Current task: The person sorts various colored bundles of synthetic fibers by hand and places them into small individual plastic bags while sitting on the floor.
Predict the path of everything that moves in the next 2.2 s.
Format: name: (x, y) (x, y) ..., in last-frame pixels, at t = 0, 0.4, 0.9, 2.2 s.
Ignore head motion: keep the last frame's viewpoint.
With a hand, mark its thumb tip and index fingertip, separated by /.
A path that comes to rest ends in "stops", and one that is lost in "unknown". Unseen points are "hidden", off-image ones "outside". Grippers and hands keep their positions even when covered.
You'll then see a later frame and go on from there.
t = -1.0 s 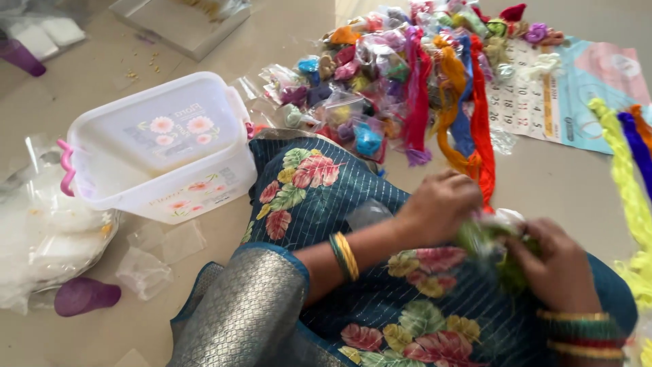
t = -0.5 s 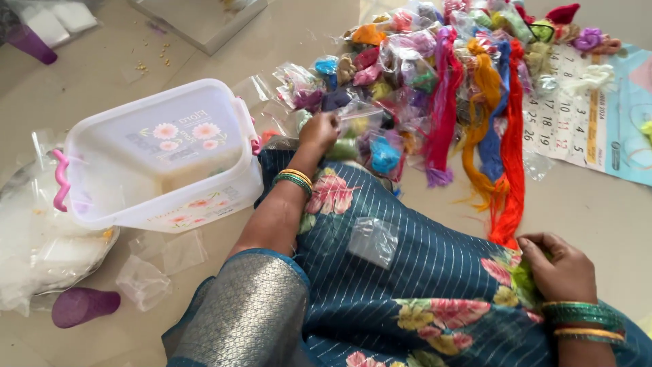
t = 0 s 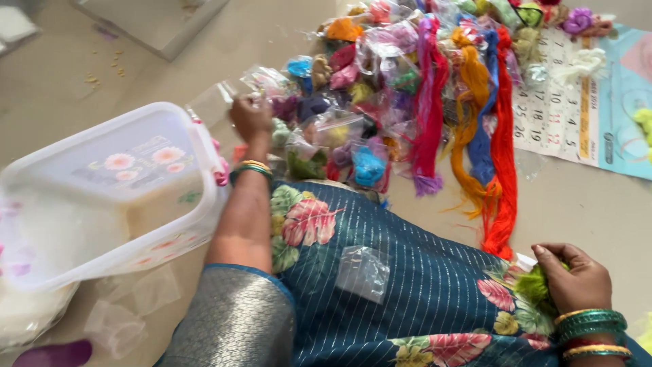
loose green fiber bundle: (536, 287) (532, 287) (526, 281) (515, 229)
empty clear zip bag: (215, 106) (215, 106) (229, 119) (527, 195)
left hand: (263, 102)/(255, 103) (229, 128)/(212, 115) (233, 144)/(219, 135) (447, 185)/(463, 195)
right hand: (538, 251)/(538, 252) (542, 255)/(538, 255) (535, 247)/(534, 248) (523, 198)/(522, 195)

